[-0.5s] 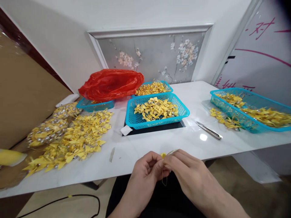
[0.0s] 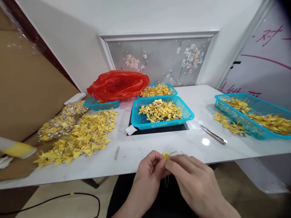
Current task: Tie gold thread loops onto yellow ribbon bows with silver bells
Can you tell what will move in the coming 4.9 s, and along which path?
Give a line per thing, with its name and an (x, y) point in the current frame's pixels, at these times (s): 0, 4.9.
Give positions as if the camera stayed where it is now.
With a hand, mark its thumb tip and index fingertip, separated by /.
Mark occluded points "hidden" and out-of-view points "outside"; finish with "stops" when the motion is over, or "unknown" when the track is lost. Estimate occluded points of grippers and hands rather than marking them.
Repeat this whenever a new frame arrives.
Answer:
yellow ribbon bow with silver bell: (165, 156) (154, 172)
gold thread: (175, 153) (214, 176)
left hand: (172, 156)/(167, 167) (153, 176)/(149, 190)

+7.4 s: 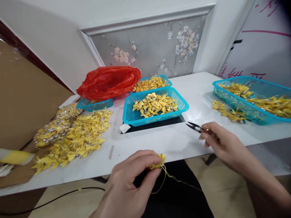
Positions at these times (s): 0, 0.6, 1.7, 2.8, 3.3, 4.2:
yellow ribbon bow with silver bell: (159, 162) (156, 164) (139, 150) (88, 179) (95, 176) (120, 149)
gold thread: (181, 182) (180, 185) (157, 167) hidden hidden (124, 167)
metal thread snips: (201, 130) (178, 165) (139, 145) (62, 194) (79, 187) (178, 119)
left hand: (155, 167)/(165, 164) (152, 171)/(164, 166) (143, 157)/(145, 150) (101, 183)/(95, 172) (107, 181)/(106, 169) (126, 148)/(125, 143)
right hand: (204, 134)/(201, 135) (182, 162)/(174, 154) (153, 148)/(147, 145) (115, 169)/(107, 165) (120, 167)/(114, 164) (186, 127)/(185, 118)

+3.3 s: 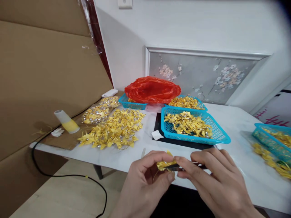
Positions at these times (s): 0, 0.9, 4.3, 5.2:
yellow ribbon bow with silver bell: (165, 163) (171, 148) hidden hidden
gold thread: hidden (178, 167) hidden (210, 191)
metal thread snips: (181, 167) (234, 146) (259, 168) (259, 168)
left hand: (178, 173)/(177, 161) (178, 150)/(176, 145) (162, 134)/(160, 128) (209, 190)/(204, 207)
right hand: (183, 166)/(177, 160) (236, 154)/(232, 145) unknown

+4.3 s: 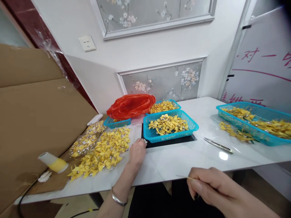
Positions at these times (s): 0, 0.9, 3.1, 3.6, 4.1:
gold thread: hidden (174, 177) hidden hidden (219, 190)
left hand: (149, 143)/(147, 139) (163, 174)/(164, 189) unknown

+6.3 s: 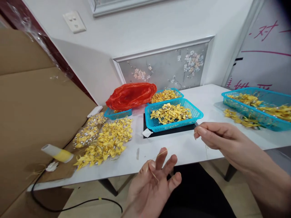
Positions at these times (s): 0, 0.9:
gold thread: (175, 154) (186, 165)
left hand: (149, 165)/(149, 170) (164, 162)/(168, 167)
right hand: (197, 129)/(199, 142) (201, 153)/(212, 172)

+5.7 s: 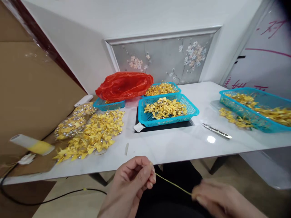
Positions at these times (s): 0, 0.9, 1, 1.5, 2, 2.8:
gold thread: (173, 184) (185, 197) (187, 198) (188, 198) (188, 197) (191, 196)
metal thread snips: (217, 131) (203, 146) (192, 162) (185, 169) (185, 166) (190, 165)
left hand: (155, 164)/(152, 169) (169, 167)/(171, 177) (170, 168)/(172, 177) (177, 173)/(176, 182) (179, 171)/(177, 183) (181, 173)/(178, 182)
right hand: (201, 195)/(207, 210) (206, 146)/(198, 147) (198, 163)/(187, 162) (189, 178)/(175, 172) (189, 173)/(185, 191) (185, 172)/(184, 190)

